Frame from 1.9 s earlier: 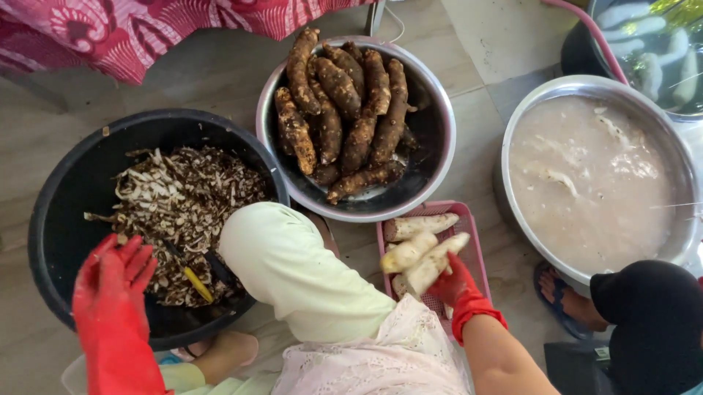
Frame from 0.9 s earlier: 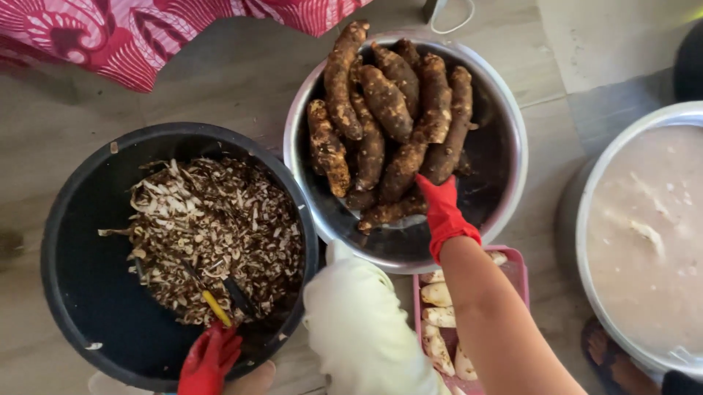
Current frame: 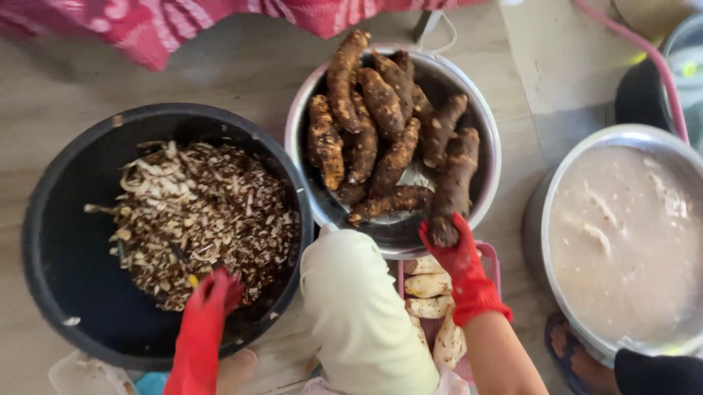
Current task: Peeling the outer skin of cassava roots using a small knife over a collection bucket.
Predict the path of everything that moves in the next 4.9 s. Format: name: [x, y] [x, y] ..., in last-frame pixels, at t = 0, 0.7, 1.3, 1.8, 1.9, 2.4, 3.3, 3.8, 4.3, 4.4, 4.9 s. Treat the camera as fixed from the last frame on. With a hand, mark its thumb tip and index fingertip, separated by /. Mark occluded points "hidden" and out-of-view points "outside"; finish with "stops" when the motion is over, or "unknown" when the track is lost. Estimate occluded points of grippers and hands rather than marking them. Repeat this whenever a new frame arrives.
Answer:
long cassava root: [454, 187] [316, 220] [185, 252] [180, 252] [179, 252] [195, 248] [220, 245] [212, 241] [206, 242] stops
black-handled peeler: [224, 282] [224, 282] [224, 282] [224, 278] [225, 278] [212, 276] [193, 226] [181, 221] [189, 219] stops
left hand: [222, 272]/[229, 272] outside [242, 287]/[237, 290] [225, 284]/[218, 287] [223, 283]/[217, 286] [193, 271]/[208, 281] [194, 226]/[192, 225] [185, 223]/[186, 223] [190, 220]/[192, 220] [190, 221]/[192, 222] [194, 226]/[194, 224]
right hand: [452, 215]/[442, 214] [385, 266]/[365, 206] [216, 261]/[226, 260] [217, 259]/[220, 267] [214, 262]/[218, 271] [223, 279]/[236, 271] [232, 295]/[261, 251] [224, 282]/[251, 253] [223, 264]/[250, 248] [230, 259]/[250, 247] [241, 250]/[232, 265]

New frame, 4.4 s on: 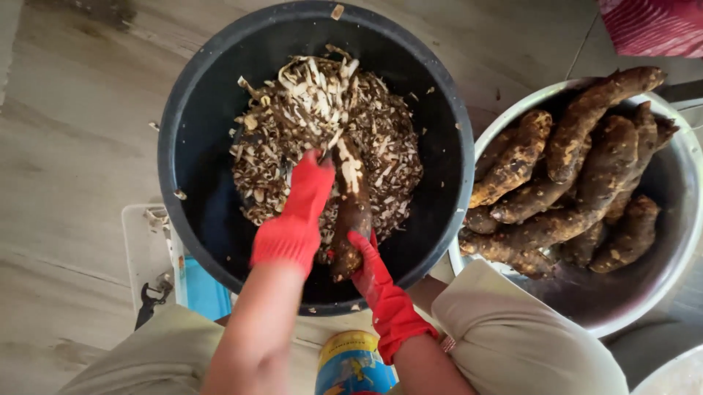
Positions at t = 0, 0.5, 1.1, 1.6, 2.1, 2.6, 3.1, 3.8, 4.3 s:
black-handled peeler: [325, 154] [329, 162] [322, 146] [325, 142] [326, 142] [330, 151] [334, 173] [332, 194] [330, 209]
left hand: [327, 158]/[323, 155] [331, 169]/[327, 162] [329, 148]/[322, 147] [331, 146]/[326, 144] [332, 144]/[327, 143] [337, 172]/[330, 170] [345, 190]/[338, 187] [330, 150]/[321, 137] [331, 217]/[327, 213]
right hand: [349, 228]/[363, 218] [363, 224]/[340, 229] [366, 221]/[346, 230] [354, 222]/[358, 220] [352, 217]/[367, 215] [377, 222]/[348, 234] [374, 221]/[348, 232] [341, 227]/[378, 218] [335, 246]/[361, 219]

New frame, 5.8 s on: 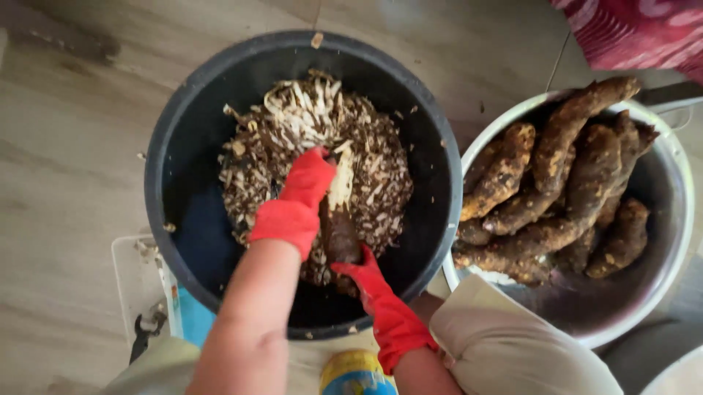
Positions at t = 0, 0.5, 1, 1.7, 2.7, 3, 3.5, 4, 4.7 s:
long cassava root: [339, 219] [346, 218] [331, 231] [332, 231] [331, 230] [334, 229] [333, 229] [338, 227] [343, 226]
black-handled peeler: [331, 156] [331, 183] [318, 234] [319, 184] hidden hidden [329, 158] [321, 216] [326, 206]
left hand: [332, 159]/[328, 155] [336, 187]/[334, 185] [320, 244]/[316, 233] [318, 190]/[315, 186] [327, 176]/[325, 166] [337, 172]/[335, 163] [331, 166]/[326, 161] [327, 228]/[322, 219] [331, 211]/[328, 203]
right hand: [325, 268]/[350, 242] [320, 271]/[356, 233] [319, 273]/[330, 251] [318, 274]/[335, 253] [315, 273]/[334, 251] [315, 276]/[332, 251] [318, 273]/[330, 255] [332, 259]/[328, 257] [342, 255]/[329, 257]

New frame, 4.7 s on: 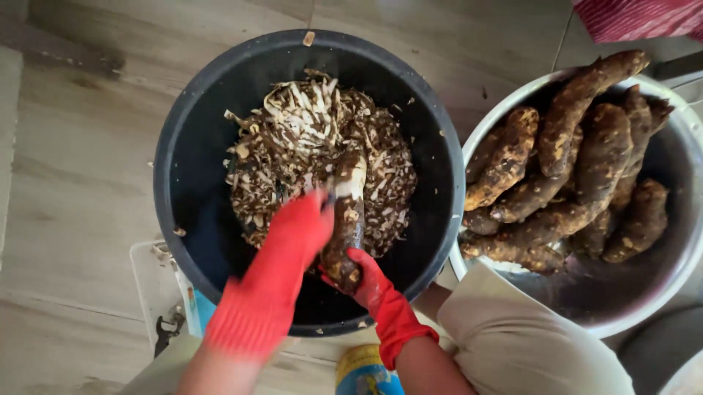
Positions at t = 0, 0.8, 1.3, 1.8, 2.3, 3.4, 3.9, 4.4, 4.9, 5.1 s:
long cassava root: [347, 219] [335, 230] [345, 230] [340, 229] [336, 224] [347, 225] [351, 225] [353, 222] [356, 221] [361, 221]
black-handled peeler: [328, 200] [314, 219] [336, 194] [332, 169] [334, 156] [328, 215] [337, 186] [337, 173] [337, 178] [343, 214]
left hand: [332, 205]/[331, 197] [316, 228]/[309, 214] [339, 200]/[337, 194] [332, 176]/[324, 171] [331, 169]/[324, 158] [331, 221]/[325, 222] [344, 197]/[338, 197] [340, 182]/[334, 182] [339, 183]/[333, 178] [347, 220]/[339, 218]
right hand: [347, 248]/[334, 251] [337, 257]/[335, 252] [325, 254]/[336, 240] [321, 257]/[335, 239] [319, 255]/[335, 238] [331, 241]/[336, 235] [340, 241]/[333, 243] [348, 236]/[335, 242] [363, 232]/[341, 239] [364, 233]/[347, 237]

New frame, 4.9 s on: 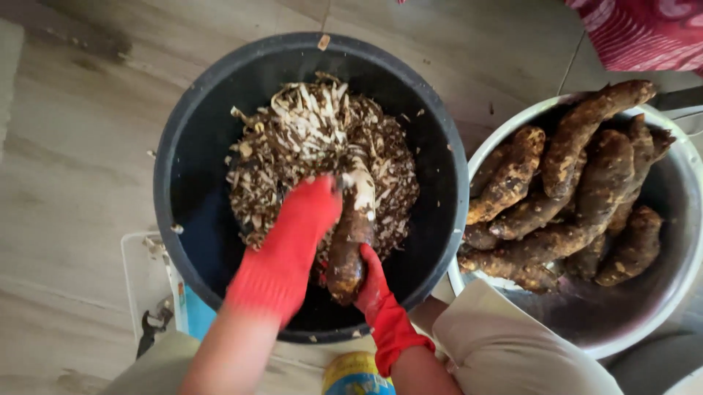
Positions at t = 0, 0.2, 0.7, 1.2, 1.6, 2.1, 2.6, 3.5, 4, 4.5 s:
black-handled peeler: [338, 184] [343, 222] [347, 227] [348, 193] [349, 170] [349, 169] [353, 222] [353, 218] [347, 174] [339, 163]
left hand: [340, 190]/[333, 184] [346, 228]/[338, 226] [350, 237]/[342, 228] [338, 221]/[336, 204] [343, 205]/[327, 191] [354, 184]/[349, 178] [359, 232]/[351, 227] [352, 221]/[344, 222] [350, 178]/[342, 173] [345, 172]/[338, 167]
right hand: [361, 241]/[338, 246] [362, 241]/[344, 244] [363, 231]/[342, 234] [354, 236]/[340, 238] [367, 231]/[345, 232] [380, 231]/[355, 228] [386, 241]/[354, 233] [380, 240]/[351, 230] [379, 240]/[357, 230] [390, 243]/[368, 237]

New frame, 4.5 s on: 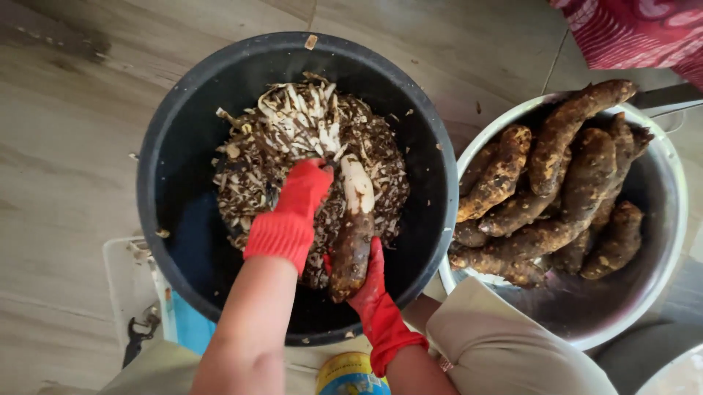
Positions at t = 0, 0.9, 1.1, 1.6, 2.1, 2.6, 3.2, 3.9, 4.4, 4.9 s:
long cassava root: [355, 228] [357, 230] [358, 229] [356, 227] [324, 215] [366, 223] [345, 279] [322, 262] [315, 255] [310, 251]
black-handled peeler: [327, 165] [336, 183] [334, 201] [325, 167] [298, 202] [292, 196] [305, 213] [301, 255] [298, 259] [294, 261]
left hand: [334, 173]/[326, 168] [349, 197]/[342, 192] [352, 210]/[342, 207] [335, 167]/[329, 166] [296, 177]/[309, 179] [294, 210]/[290, 199] [312, 220]/[299, 209] [307, 273]/[304, 264] [302, 288]/[301, 271] [299, 293]/[297, 276]
right hand: [380, 243]/[358, 237] [377, 247]/[352, 233] [385, 240]/[348, 236] [366, 233]/[351, 231] [320, 257]/[342, 221] [359, 224]/[390, 201] [357, 311]/[368, 281] [306, 301]/[323, 270] [298, 305]/[311, 269] [297, 293]/[313, 262]

